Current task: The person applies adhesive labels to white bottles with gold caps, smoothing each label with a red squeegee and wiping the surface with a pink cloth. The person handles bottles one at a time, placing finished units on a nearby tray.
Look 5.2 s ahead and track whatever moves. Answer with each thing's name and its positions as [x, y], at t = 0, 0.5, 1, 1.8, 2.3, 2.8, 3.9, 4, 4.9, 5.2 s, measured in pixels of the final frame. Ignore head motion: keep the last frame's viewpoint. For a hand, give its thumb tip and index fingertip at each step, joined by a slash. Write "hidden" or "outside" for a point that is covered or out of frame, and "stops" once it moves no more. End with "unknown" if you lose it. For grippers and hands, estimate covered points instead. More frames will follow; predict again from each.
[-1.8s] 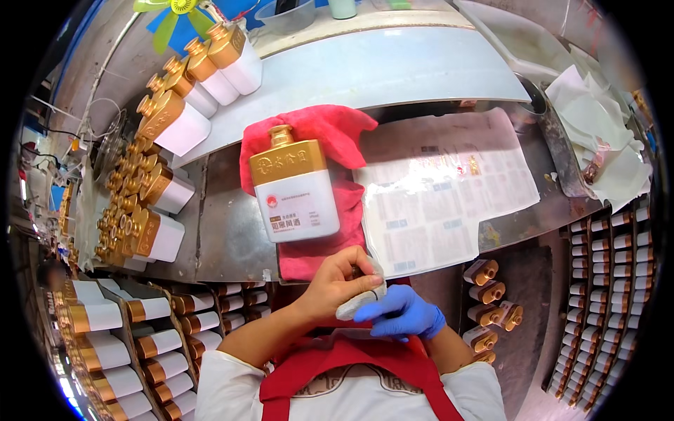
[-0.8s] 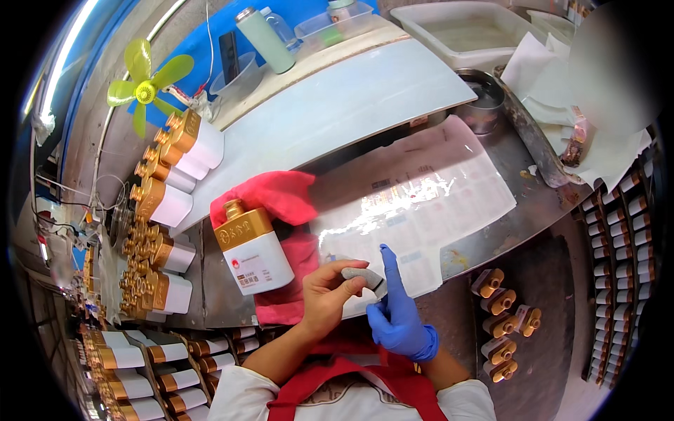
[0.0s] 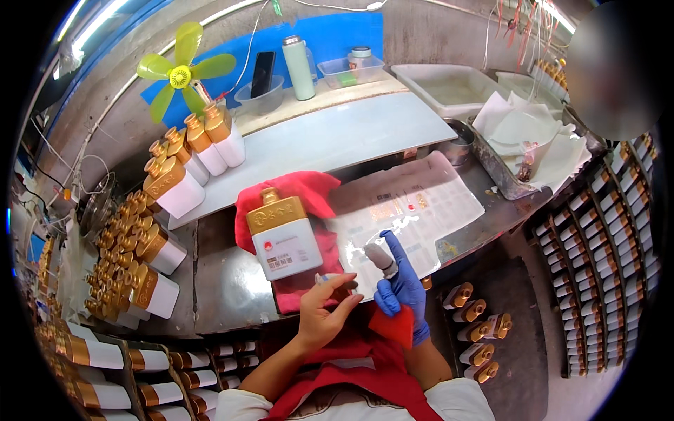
white bottle with gold top: [283, 237] [283, 237] [283, 237] [283, 236] [290, 241] [287, 242] [284, 222] [285, 220] [278, 235] [282, 233]
red squeegee: [393, 325] [313, 316] hidden hidden [328, 224] [372, 231] [491, 159] [493, 155] [428, 219] [354, 228]
left hand: [359, 298]/[353, 275] [328, 272]/[323, 265] [318, 302]/[308, 297] [281, 237]/[267, 216] [290, 244]/[268, 221] [281, 244]/[276, 218] [265, 223]/[258, 191] [264, 218]/[258, 190] [259, 241]/[251, 211] [276, 243]/[272, 211]
right hand: [399, 263]/[387, 237] [316, 271]/[325, 227] [294, 296]/[299, 242] [293, 225]/[285, 180] [295, 208]/[282, 178] [356, 204]/[348, 176] [472, 134]/[468, 130] [475, 128]/[474, 126] [404, 179]/[402, 169] [336, 199]/[325, 183]

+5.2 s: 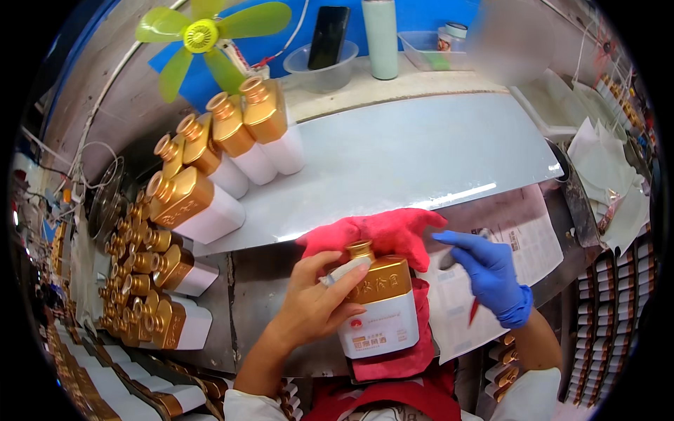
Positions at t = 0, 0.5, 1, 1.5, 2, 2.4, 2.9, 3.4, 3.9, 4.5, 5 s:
white bottle with gold top: [376, 303] [375, 294] [365, 299] [360, 306] [380, 317] [511, 375] [555, 329] [543, 319] [532, 311] stops
white bottle with gold top: [508, 335] [508, 335] [508, 335] [508, 335] [508, 335] [508, 335] [508, 335] [508, 335] [508, 335] [516, 346] [526, 360]
red squeegee: [474, 310] hidden hidden hidden [478, 277] [536, 335] [555, 355] [519, 334] [507, 358] [493, 350] [538, 400]
left hand: [362, 308]/[363, 268] [362, 296]/[342, 265] [347, 305]/[325, 280] [370, 353]/[360, 341] [354, 342]/[318, 321] [393, 342]/[388, 316] [420, 316]/[426, 285] [407, 288]/[422, 261] [438, 298]/[454, 277] [387, 330]/[399, 311] [456, 357]/[473, 340]
right hand: [453, 260]/[441, 235] [400, 285]/[377, 232] [410, 282]/[380, 229] [361, 276]/[326, 256] [379, 273]/[391, 266] [523, 399]/[531, 385] [562, 328]/[562, 331] [533, 314]/[529, 320] [517, 334]/[515, 330] [504, 329]/[503, 328] [549, 368]/[549, 365]

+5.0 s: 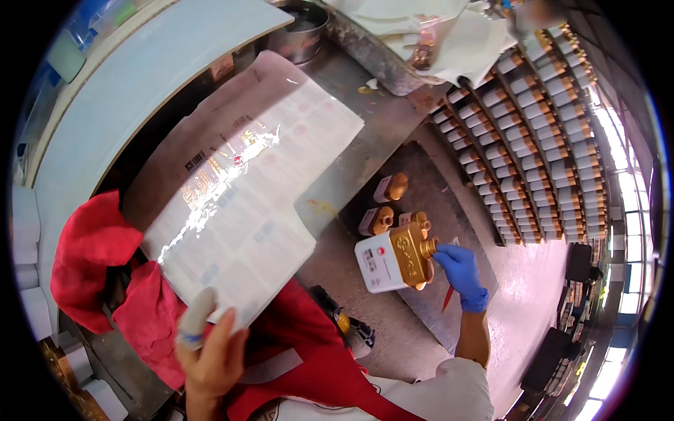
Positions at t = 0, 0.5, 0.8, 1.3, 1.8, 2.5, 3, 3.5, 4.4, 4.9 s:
white bottle with gold top: [395, 259] [386, 294] [365, 252] [381, 220] [381, 219] [381, 219] [381, 219] hidden hidden hidden
white bottle with gold top: [415, 222] [415, 222] [415, 222] [415, 222] [415, 222] [413, 229] [442, 223] [368, 337] [134, 302] [133, 302]
red squeegee: [448, 298] [450, 329] [383, 285] [355, 240] [375, 255] [415, 257] [461, 265] [457, 350] [144, 297] [231, 315]
left hand: [239, 331]/[229, 311] [266, 361]/[251, 338] [263, 361]/[254, 342] [258, 314]/[256, 294] [264, 297]/[263, 274] [241, 272]/[236, 250] [305, 306]/[311, 270] [316, 355]/[333, 343] [161, 344]/[103, 329] [160, 346]/[102, 327]
right hand: [436, 257]/[434, 251] [432, 285]/[428, 277] [374, 250]/[374, 247] [362, 214]/[361, 213] [379, 224]/[378, 221] [421, 233]/[422, 235] [468, 230]/[465, 230] [420, 301]/[408, 296] [92, 252]/[94, 242] [163, 290]/[159, 278]

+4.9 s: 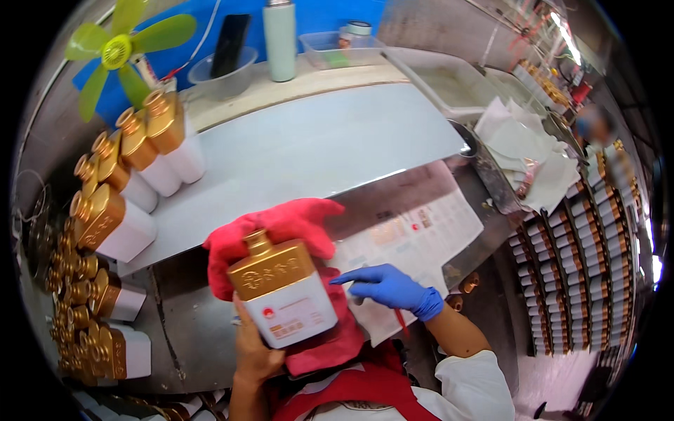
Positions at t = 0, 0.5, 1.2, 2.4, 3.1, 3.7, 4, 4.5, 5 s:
red squeegee: [401, 320] [455, 229] [459, 214] [475, 229] [344, 276] [346, 270] [345, 271] [354, 260] [329, 251]
left hand: [284, 336]/[235, 296] [278, 340]/[227, 296] [274, 344]/[232, 301] [283, 354]/[230, 295] [253, 255]/[255, 234] [260, 259]/[257, 234] [261, 258]/[256, 238] [257, 257]/[256, 237] [255, 255]/[255, 237]
right hand: [349, 290]/[336, 282] [437, 192]/[457, 184] [449, 182]/[453, 179] [455, 194]/[458, 195] [280, 247]/[287, 246] [279, 246]/[289, 244] [279, 249]/[286, 243] [283, 238]/[291, 235] [271, 247]/[273, 214]

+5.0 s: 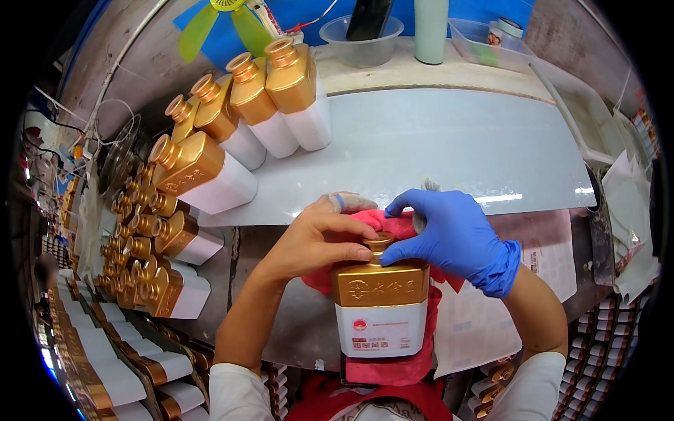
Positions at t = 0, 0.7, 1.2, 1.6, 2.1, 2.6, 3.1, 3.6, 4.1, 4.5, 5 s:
red squeegee: [449, 279] [459, 278] [459, 279] [464, 285] [446, 287] [458, 281] [454, 283] [452, 281] [456, 279] [458, 278] [473, 292]
left hand: [368, 257]/[374, 236] [389, 256]/[382, 238] [388, 250]/[378, 249] [375, 249]/[380, 237] [377, 251]/[383, 237] [373, 250]/[384, 235] [377, 258]/[383, 239] [376, 257]/[382, 237] [373, 256]/[384, 237] [367, 258]/[380, 238] [364, 260]/[377, 240]
right hand: [390, 254]/[401, 214] [412, 217]/[405, 210] [414, 220]/[406, 212] [410, 235]/[401, 222] [389, 248]/[407, 222] [397, 244]/[408, 218] [397, 250]/[408, 219] [397, 251]/[407, 221] [401, 236]/[405, 221] [403, 233]/[403, 222] [428, 228]/[419, 221]

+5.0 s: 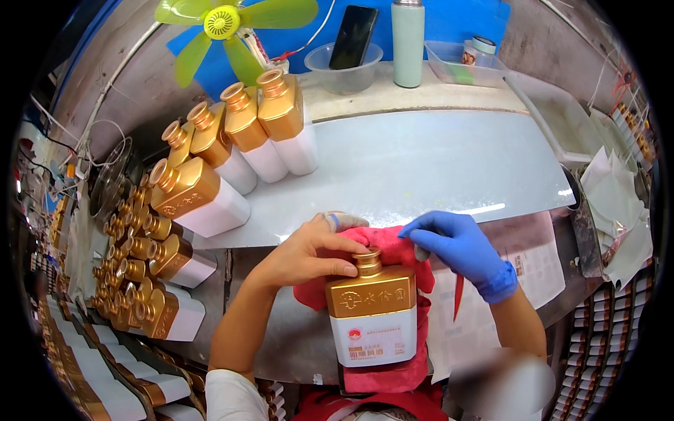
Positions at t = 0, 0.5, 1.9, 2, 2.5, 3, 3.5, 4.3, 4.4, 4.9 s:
red squeegee: [458, 295] hidden [439, 343] [443, 336] [450, 315] stops
left hand: [354, 274]/[366, 255] [360, 274]/[370, 254] [351, 289]/[348, 258] [342, 283]/[343, 259] [371, 275]/[371, 257] [366, 271]/[371, 252] [366, 275]/[368, 256] [359, 275]/[365, 256] stops
right hand: [411, 240]/[403, 235] [399, 318]/[383, 262] [418, 284]/[392, 230] [423, 277]/[394, 233] [409, 267]/[397, 244] [410, 265]/[397, 245] [408, 264]/[397, 245] [405, 265]/[392, 247] [405, 265]/[392, 249] [441, 246]/[425, 242]

